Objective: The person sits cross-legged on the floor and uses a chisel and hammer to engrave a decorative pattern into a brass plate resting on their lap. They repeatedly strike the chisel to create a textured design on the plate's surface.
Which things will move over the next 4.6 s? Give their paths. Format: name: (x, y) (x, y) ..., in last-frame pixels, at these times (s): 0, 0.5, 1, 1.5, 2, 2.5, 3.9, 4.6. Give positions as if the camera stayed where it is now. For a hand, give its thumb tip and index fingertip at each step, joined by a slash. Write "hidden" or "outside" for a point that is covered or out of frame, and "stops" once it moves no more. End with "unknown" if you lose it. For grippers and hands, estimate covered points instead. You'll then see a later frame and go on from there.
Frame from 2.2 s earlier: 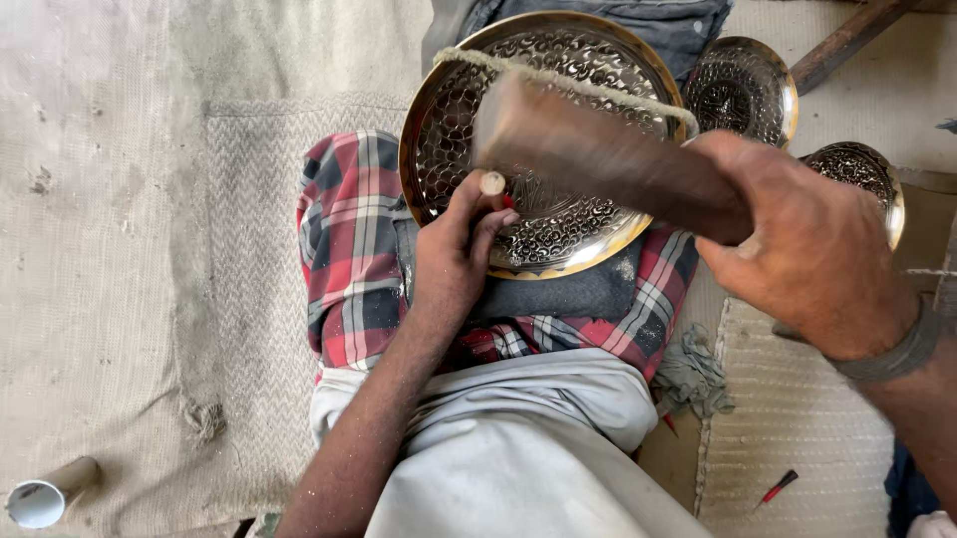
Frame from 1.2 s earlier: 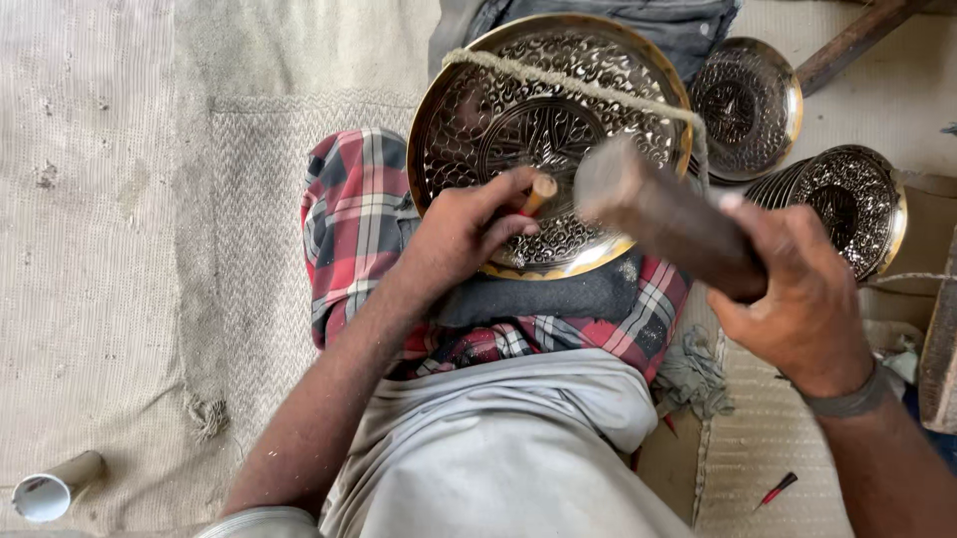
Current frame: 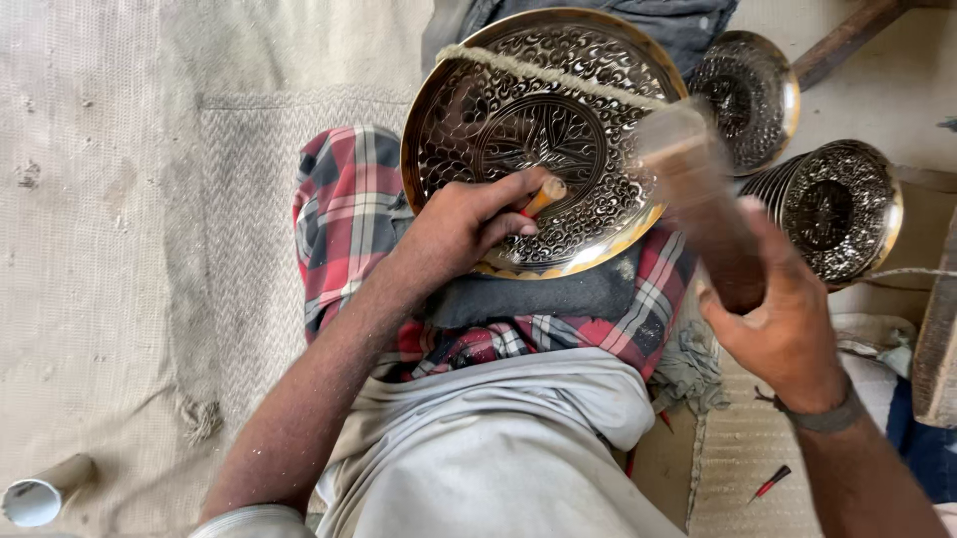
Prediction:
wooden mallet bar: (715, 227) (708, 252) (708, 240) (742, 235) (674, 261) (687, 267) (673, 299) (714, 296)
orange and red chisel: (540, 202) (548, 202) (549, 204) (555, 216) (556, 214) (557, 215) (559, 239) (557, 243)
left hand: (541, 227)/(555, 170) (542, 231)/(560, 175) (549, 235)/(562, 174) (545, 239)/(571, 185) (542, 239)/(571, 190) (539, 240)/(573, 192) (542, 259)/(581, 223) (537, 262)/(578, 225)
right hand: (706, 299)/(761, 206) (727, 318)/(744, 219) (697, 317)/(744, 221) (689, 304)/(752, 222) (687, 321)/(705, 240) (692, 330)/(717, 250) (670, 353)/(699, 297) (666, 348)/(738, 284)

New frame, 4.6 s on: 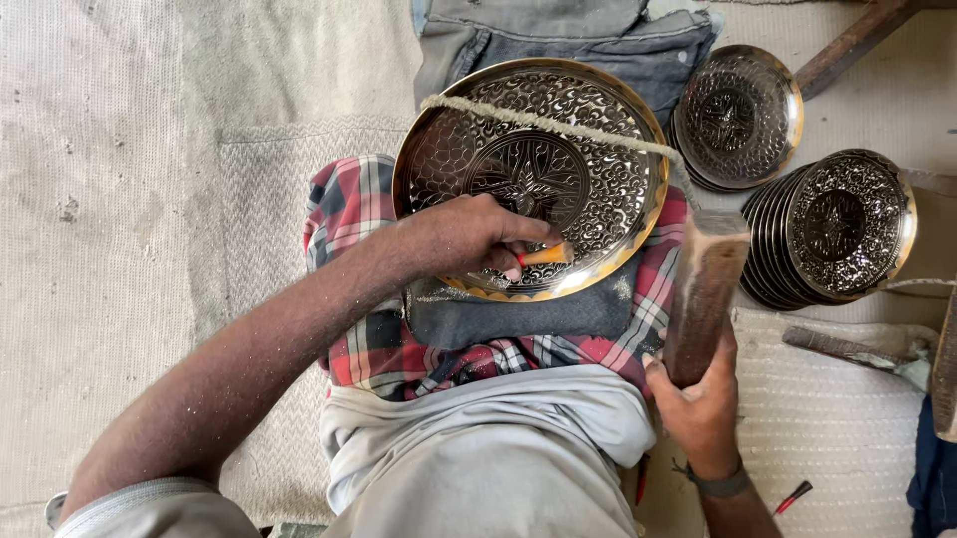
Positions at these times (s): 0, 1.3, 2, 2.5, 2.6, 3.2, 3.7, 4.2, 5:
wooden mallet bar: (700, 306) (660, 260) (543, 191) (608, 217) (574, 194) (615, 220) (621, 225) (601, 229) (630, 229)
orange and red chisel: (541, 256) (422, 253) (432, 249) (444, 259) (435, 243) (448, 250) (436, 245) (454, 227) (465, 211)
left hand: (522, 275)/(561, 237) (451, 259)/(419, 228) (454, 262)/(418, 230) (460, 262)/(431, 237) (454, 261)/(427, 228) (461, 262)/(433, 227) (455, 254)/(424, 224) (465, 242)/(452, 205) (464, 231)/(467, 182)
right hand: (654, 359)/(723, 294) (625, 339)/(672, 251) (580, 253)/(508, 131) (634, 223)/(536, 185) (626, 249)/(551, 153) (651, 219)/(553, 190) (665, 242)/(584, 192) (626, 285)/(635, 203) (661, 274)/(652, 193)

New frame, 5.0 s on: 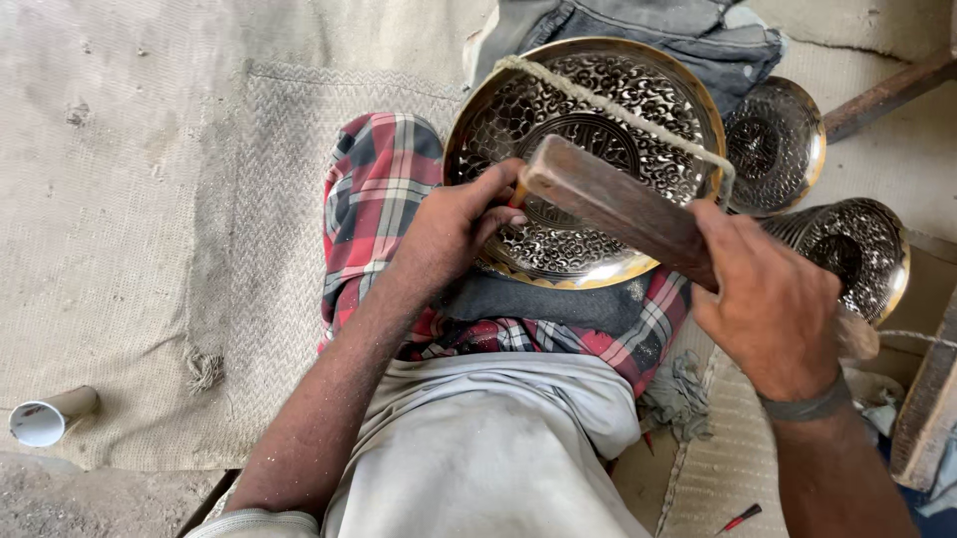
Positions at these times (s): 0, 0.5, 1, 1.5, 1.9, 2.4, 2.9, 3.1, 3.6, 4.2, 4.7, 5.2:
wooden mallet bar: (673, 239) (709, 196) (689, 209) (662, 200) (654, 167) (661, 196) (653, 184) (658, 174) (669, 142) (748, 208) (658, 257) (674, 242)
orange and red chisel: (517, 196) (521, 188) (520, 195) (498, 181) (485, 201) (488, 196) (491, 202) (494, 202) (495, 197) (541, 202) stops
left hand: (511, 215)/(526, 166) (519, 214)/(525, 162) (521, 219)/(526, 173) (503, 203)/(496, 154) (498, 220)/(475, 177) (501, 224)/(479, 175) (503, 225)/(482, 179) (505, 226)/(487, 178) (507, 224)/(487, 176) (538, 230)/(547, 179) stops
right hand: (694, 287)/(703, 208) (689, 272)/(725, 187) (689, 273)/(724, 192) (674, 266)/(705, 182) (651, 234)/(677, 141) (699, 242)/(688, 153) (680, 248)/(675, 155) (688, 242)/(690, 156) (688, 227)/(709, 140) (678, 271)/(727, 215) (678, 302)/(694, 235) (682, 305)/(710, 233)

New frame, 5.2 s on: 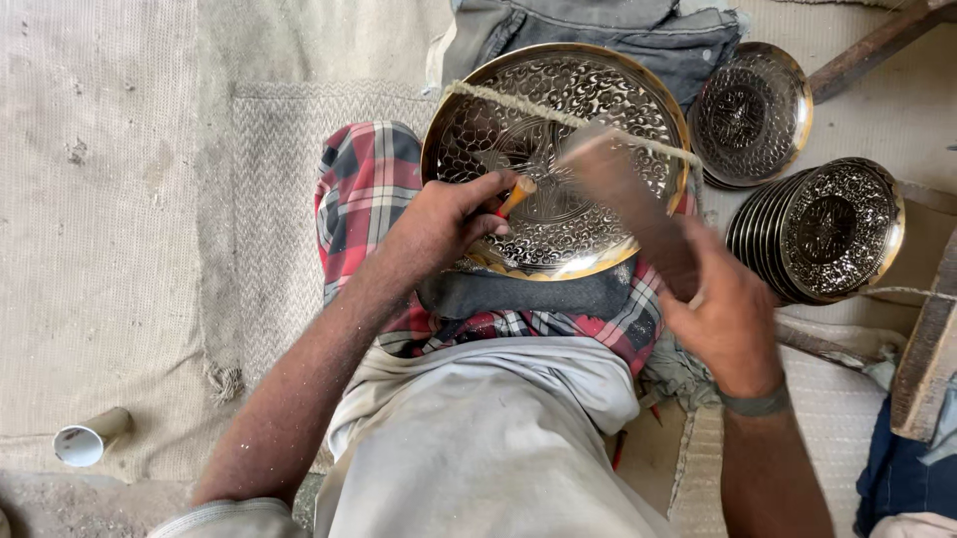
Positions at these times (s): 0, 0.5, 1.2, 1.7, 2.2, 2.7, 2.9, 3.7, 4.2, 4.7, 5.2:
wooden mallet bar: (650, 227) (678, 227) (705, 249) (631, 261) (670, 261) (679, 264) (644, 263) (642, 250) (710, 236) (668, 257) (666, 256)
orange and red chisel: (511, 199) (517, 204) (526, 211) (526, 214) (525, 218) (527, 215) (526, 214) (524, 206) (527, 204) (528, 212) (536, 210)
left hand: (508, 230)/(517, 180) (515, 229)/(526, 177) (517, 231)/(536, 191) (515, 234)/(540, 188) (514, 238)/(545, 193) (518, 233)/(545, 188) (519, 232)/(545, 186) (519, 226)/(545, 182) (516, 229)/(547, 181) (515, 230)/(545, 189) (529, 231)/(559, 189)
right hand: (664, 290)/(686, 215) (667, 289)/(701, 223) (644, 291)/(694, 238) (650, 311)/(672, 257) (642, 308)/(682, 255) (652, 306)/(687, 254) (664, 305)/(674, 252) (654, 296)/(671, 245) (662, 297)/(698, 245) (671, 307)/(703, 251) (639, 321)/(675, 261)

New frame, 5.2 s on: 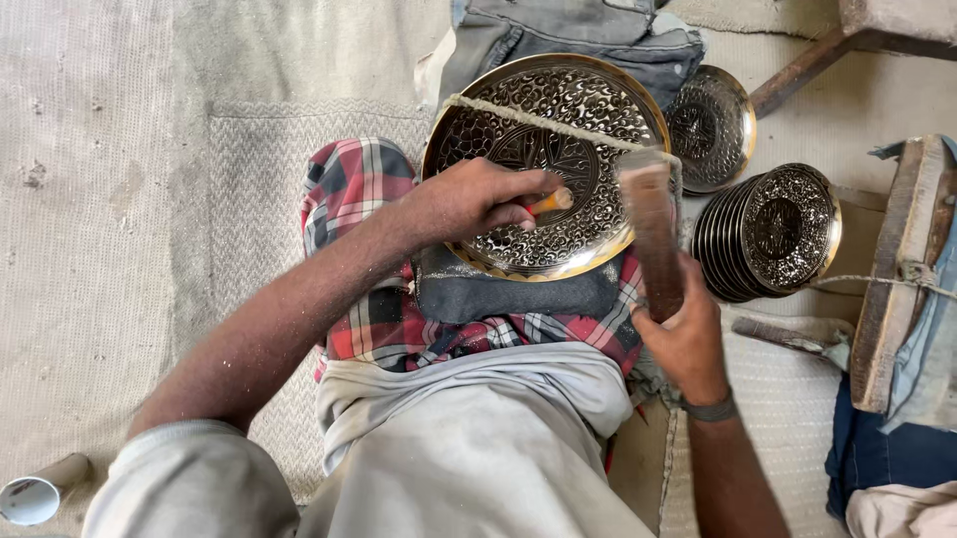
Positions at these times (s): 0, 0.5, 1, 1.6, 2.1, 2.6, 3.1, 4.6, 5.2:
wooden mallet bar: (655, 247) (666, 270) (639, 274) (642, 279) (662, 278) (698, 275) (649, 286) (745, 187) (731, 217)
orange and red chisel: (544, 205) (559, 225) (555, 229) (557, 232) (558, 228) (565, 231) (562, 230) (430, 28) (429, 53)
left hand: (539, 224)/(565, 185) (545, 242)/(584, 213) (540, 242)/(583, 219) (540, 242)/(584, 224) (544, 243)/(587, 216) (549, 246)/(592, 222) (546, 245)/(588, 225) (431, 50)/outside (441, 82)/(428, 21)
right hand: (635, 308)/(663, 250) (650, 316)/(684, 275) (647, 323)/(673, 279) (644, 327)/(675, 285) (643, 322)/(683, 279) (647, 309)/(687, 276) (645, 325)/(679, 286) (681, 216)/(724, 175) (650, 238)/(704, 209)

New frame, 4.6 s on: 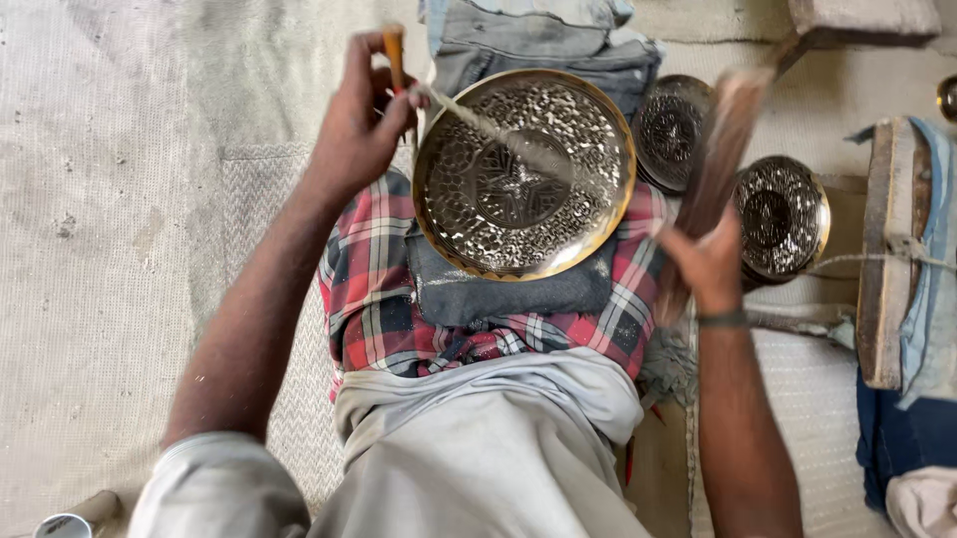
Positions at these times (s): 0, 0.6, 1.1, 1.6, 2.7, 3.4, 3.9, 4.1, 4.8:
wooden mallet bar: (712, 194) (700, 223) (674, 168) (603, 240) (640, 214) (622, 247) (596, 232) (609, 192) (633, 231)
orange and red chisel: (399, 79) (397, 101) (400, 216) (493, 230) (492, 233) (495, 238) (471, 239) stops
large engraved brass plate: (523, 175) (523, 175) (512, 187) (503, 189) stops
left hand: (402, 98)/(389, 47) (410, 125)/(393, 74) (429, 228)/(407, 199) (496, 253)/(494, 209) (498, 257)/(493, 213) (497, 257)/(498, 213) (488, 254)/(464, 218) stops
right hand: (655, 227)/(692, 185) (626, 250)/(674, 218) (619, 219)/(650, 199) (620, 295)/(637, 217) (644, 286)/(641, 212) (653, 285)/(647, 223) (629, 288)/(632, 216) (630, 254)/(635, 178) (656, 238)/(600, 198)

